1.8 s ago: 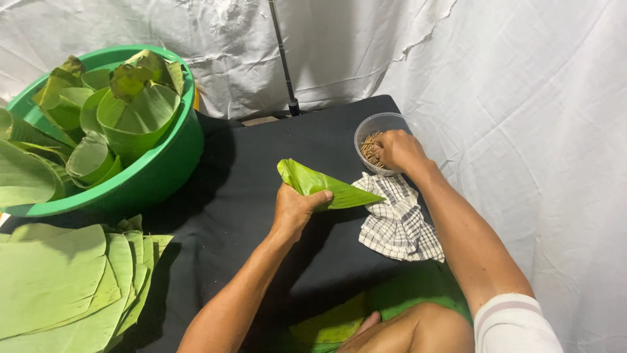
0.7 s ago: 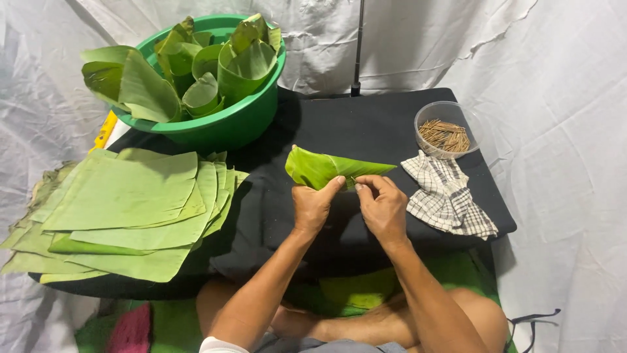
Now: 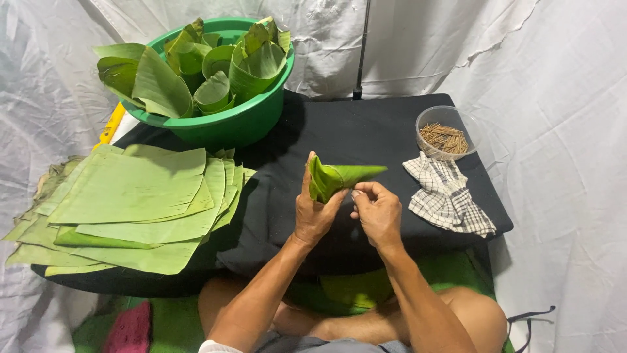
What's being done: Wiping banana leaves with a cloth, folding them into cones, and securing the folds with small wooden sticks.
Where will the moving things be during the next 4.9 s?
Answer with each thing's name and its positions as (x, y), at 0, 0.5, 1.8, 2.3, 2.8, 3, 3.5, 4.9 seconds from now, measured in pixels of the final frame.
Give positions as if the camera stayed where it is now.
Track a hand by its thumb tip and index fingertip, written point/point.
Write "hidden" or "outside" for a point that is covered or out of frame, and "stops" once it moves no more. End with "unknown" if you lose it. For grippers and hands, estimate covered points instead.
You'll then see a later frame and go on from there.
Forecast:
folded banana leaf cone: (338, 176) (331, 179) (338, 188) (323, 181) (344, 165) (342, 161) (344, 167) (345, 200)
left hand: (347, 194)/(311, 156) (349, 191)/(304, 158) (342, 192)/(308, 166) (326, 172)/(293, 132) (284, 150)/(261, 142) (350, 177)/(319, 166) (345, 197)/(325, 145) (333, 235)/(346, 202)
right hand: (356, 195)/(354, 189) (352, 192)/(351, 188) (349, 196)/(363, 202) (357, 203)/(358, 191) (375, 198)/(380, 186) (363, 198)/(376, 182) (354, 193)/(369, 166) (362, 182)/(365, 179)

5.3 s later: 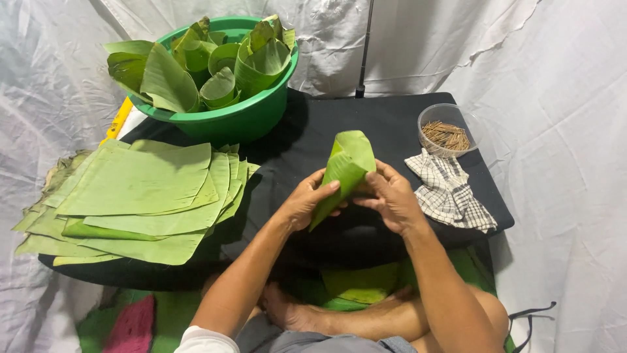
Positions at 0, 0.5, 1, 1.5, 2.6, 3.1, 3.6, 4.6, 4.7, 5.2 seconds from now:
folded banana leaf cone: (344, 173) (343, 171) (322, 138) outside (99, 64) stops
left hand: (339, 186)/(338, 170) (341, 178)/(340, 173) (322, 170)/(311, 145) (252, 25)/outside (233, 83)/(226, 58) (188, 92)/(180, 121) (159, 106)/(139, 97) (132, 104)/(126, 96) (124, 97)/(121, 95) (124, 95)/(125, 93)
right hand: (366, 171)/(367, 161) (354, 182)/(359, 167) (328, 172)/(335, 144) (271, 35)/outside (270, 79)/(282, 57) (270, 77)/(278, 76) (216, 113)/(225, 110) (229, 115)/(242, 110) (226, 119)/(237, 118) (247, 95)/(256, 102)

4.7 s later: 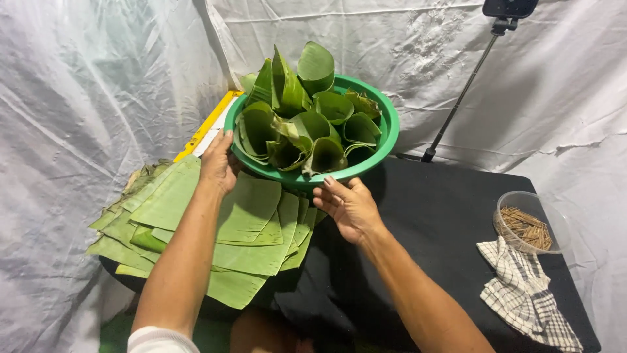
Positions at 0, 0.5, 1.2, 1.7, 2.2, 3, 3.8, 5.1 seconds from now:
left hand: (232, 131)/(227, 125) (231, 127)/(230, 124) (246, 104)/(234, 91) (332, 167)/(312, 145) (307, 143)/(305, 141) (313, 181)/(323, 166) (293, 227)/(285, 204) (177, 191)/(174, 181)
right hand: (328, 178)/(336, 177) (354, 159)/(360, 167) (375, 135)/(390, 117) (385, 123)/(383, 116) (380, 133)/(387, 133) (399, 196)/(399, 190) (486, 278)/(491, 272) (283, 203)/(302, 188)

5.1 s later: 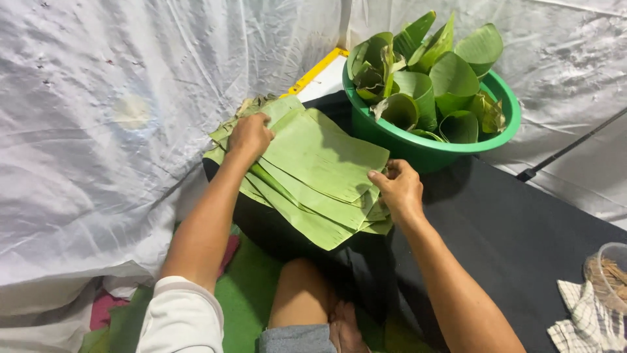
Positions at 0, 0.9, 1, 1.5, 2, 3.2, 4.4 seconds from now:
flat rectangular banana leaf sheet: (318, 157) (401, 215) (439, 240) (510, 304) (510, 302) (506, 300) (505, 298)
white checkered cloth: (586, 322) (586, 322) (586, 322) (586, 322) outside (546, 308) (536, 305)
left hand: (270, 133)/(269, 123) (331, 200)/(338, 165) (364, 224)/(379, 200) (429, 281)/(438, 264) (429, 276)/(435, 256) (433, 278)/(436, 259) (435, 278)/(437, 258)
right hand: (367, 174)/(387, 167) (469, 220)/(470, 216) (502, 244)/(504, 240) (568, 316)/(578, 311) outside (516, 289)/(531, 276) (516, 288)/(524, 272)

